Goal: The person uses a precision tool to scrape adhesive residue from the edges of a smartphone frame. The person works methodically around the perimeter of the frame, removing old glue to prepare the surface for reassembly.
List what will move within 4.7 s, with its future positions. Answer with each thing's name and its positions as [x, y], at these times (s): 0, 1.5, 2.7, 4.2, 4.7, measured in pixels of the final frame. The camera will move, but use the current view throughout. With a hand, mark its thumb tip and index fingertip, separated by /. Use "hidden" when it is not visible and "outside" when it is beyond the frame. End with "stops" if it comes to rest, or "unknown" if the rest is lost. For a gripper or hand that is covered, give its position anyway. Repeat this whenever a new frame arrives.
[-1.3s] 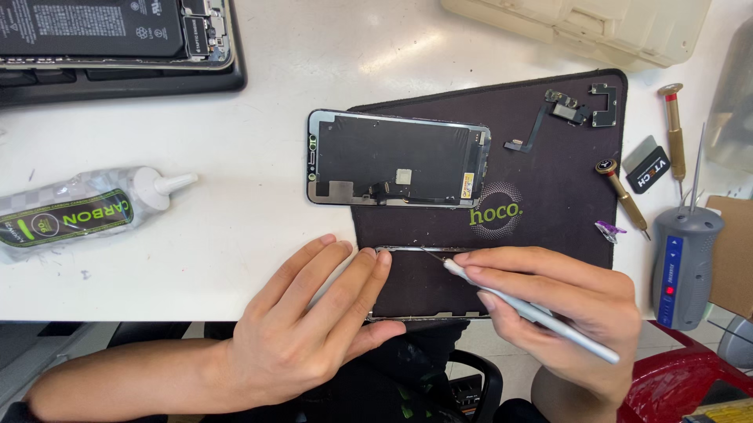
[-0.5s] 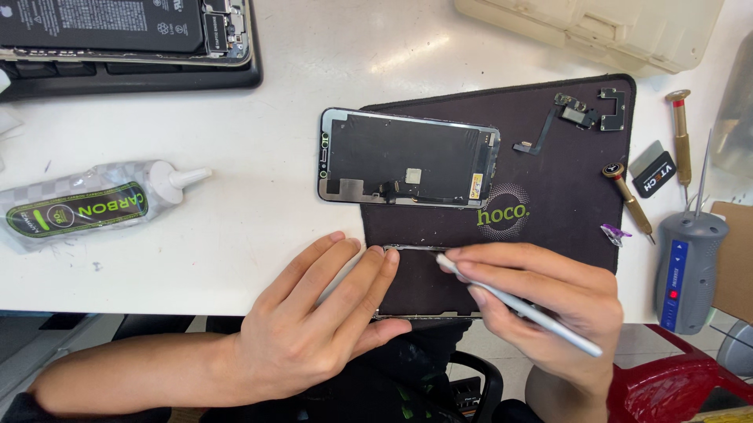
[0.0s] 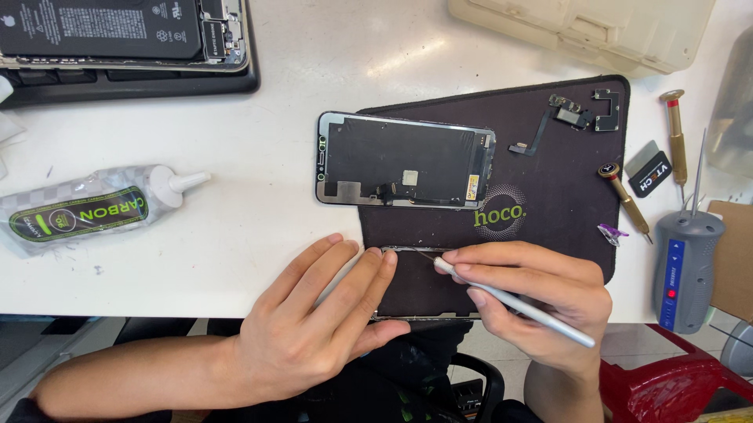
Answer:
silver precision knife: [506, 298] [506, 303] [550, 306] [547, 301] [536, 298]
thin smartphone bezel frame: [412, 282] [413, 284] [442, 285] stops
left hand: [404, 326]/[385, 257] [404, 327]/[386, 261] [411, 325]/[402, 259] stops
right hand: [473, 284]/[468, 260] [465, 286]/[458, 261] [511, 290]/[515, 274] [510, 290]/[513, 271] [501, 285]/[503, 266]

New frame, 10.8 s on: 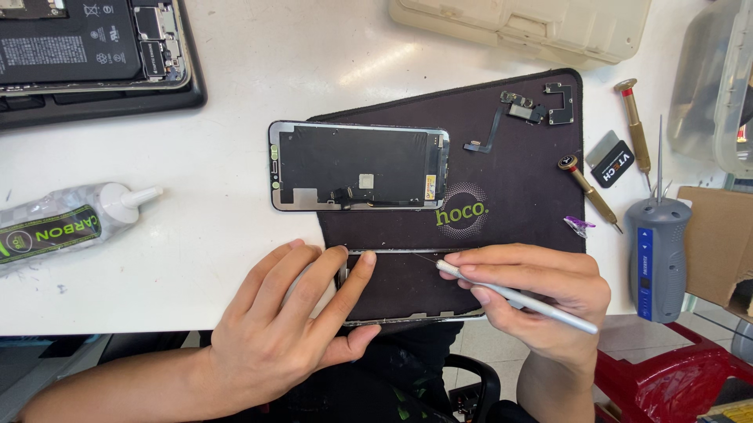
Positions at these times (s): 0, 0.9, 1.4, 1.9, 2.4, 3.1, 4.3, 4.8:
silver precision knife: [507, 293] [503, 295] [485, 295] [497, 298] [474, 299] [449, 293] stops
thin smartphone bezel frame: [413, 286] [412, 287] [415, 286] [415, 290] [397, 289] [415, 285] stops
right hand: [474, 284]/[470, 262] [469, 284]/[465, 262] [457, 286]/[455, 265] [456, 283]/[453, 261] [438, 285]/[432, 265] [417, 286]/[406, 264] [422, 282]/[418, 259] [417, 281]/[413, 257]

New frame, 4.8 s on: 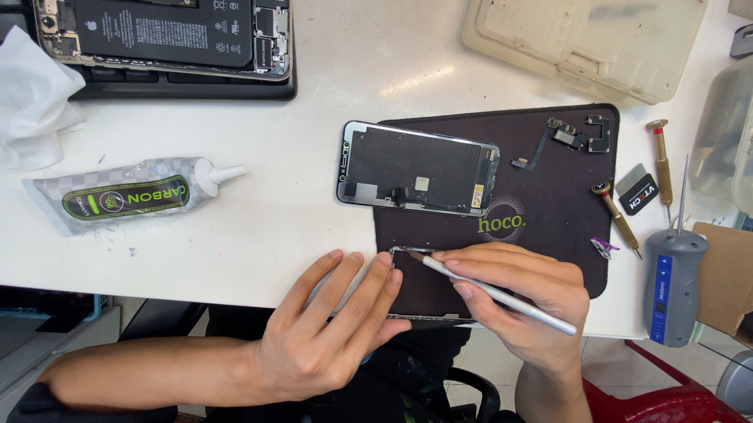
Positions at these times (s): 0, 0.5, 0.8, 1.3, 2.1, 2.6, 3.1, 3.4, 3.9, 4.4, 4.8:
silver precision knife: [488, 290] [506, 289] [519, 308] [521, 338] [517, 347] [515, 344] [514, 342] [504, 336] [514, 338] [511, 339] [502, 335]
thin smartphone bezel frame: [453, 284] [453, 287] [447, 293] [461, 318] [413, 324] stops
left hand: [406, 327]/[393, 277] [404, 324]/[393, 276] [394, 324]/[390, 275] [392, 318]/[400, 279] [394, 306]/[426, 272] [401, 305]/[429, 271] [401, 307]/[429, 272] [391, 304]/[428, 272] [395, 306]/[428, 271] [396, 306]/[429, 270] [390, 304]/[427, 270]
right hand: [454, 279]/[453, 257] [471, 275]/[469, 253] [480, 290]/[480, 269] [494, 324]/[491, 301] [495, 322]/[492, 312] [491, 317]/[490, 308] [489, 315]/[488, 306] [478, 314]/[483, 304] [489, 314]/[490, 303] [485, 316]/[487, 304] [479, 314]/[481, 301]

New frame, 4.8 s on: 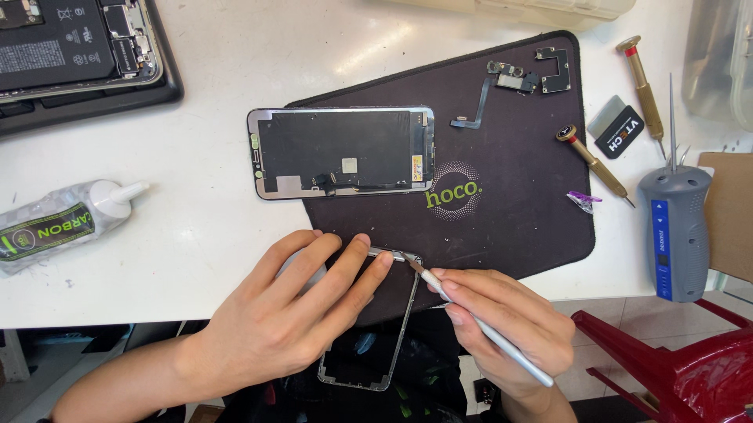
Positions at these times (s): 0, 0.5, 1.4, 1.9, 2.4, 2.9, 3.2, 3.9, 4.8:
silver precision knife: [476, 318] [489, 321] [478, 321] [470, 316] [478, 323] [479, 323] [476, 321] [441, 339] [444, 305]
thin smartphone bezel frame: [371, 318] [371, 320] [372, 322] [372, 321] [371, 323] [371, 325] [370, 323] [370, 337] [355, 340]
left hand: [347, 298]/[381, 258] [354, 302]/[382, 259] [353, 301]/[383, 259] [352, 302]/[384, 259] [359, 301]/[379, 260] [357, 301]/[377, 260] [359, 301]/[378, 260] [354, 309]/[372, 265] [353, 309]/[357, 264]
right hand: [450, 297]/[453, 282] [461, 297]/[461, 281] [447, 298]/[452, 282] [444, 295]/[448, 279] [451, 300]/[454, 286] [449, 297]/[452, 284] [451, 300]/[453, 288] [407, 280]/[421, 249] [407, 256]/[422, 251]

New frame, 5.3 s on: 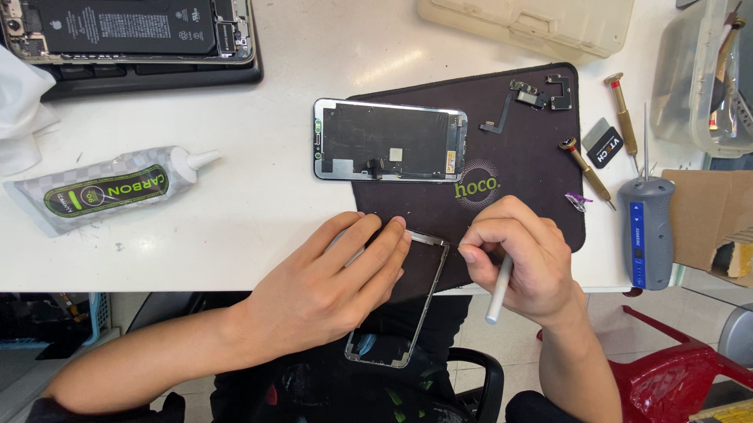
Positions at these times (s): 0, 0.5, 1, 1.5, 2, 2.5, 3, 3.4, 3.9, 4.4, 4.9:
silver precision knife: [504, 278] [582, 309] [619, 351] [499, 283] [485, 281] [473, 281] [476, 280] [480, 283] [477, 282] [493, 282] [488, 282]
thin smartphone bezel frame: [398, 298] [397, 299] [403, 303] [408, 294] stops
left hand: [393, 272]/[399, 233] [392, 275]/[398, 236] [393, 290]/[391, 244] stops
right hand: [457, 245]/[470, 239] [526, 244]/[533, 250] [688, 365]/[570, 291] [463, 267]/[466, 252] [447, 260]/[456, 252] [435, 263]/[442, 248] [442, 258]/[448, 244] [444, 261]/[449, 250] [442, 262]/[448, 250] [454, 266]/[457, 254] [451, 267]/[453, 256]

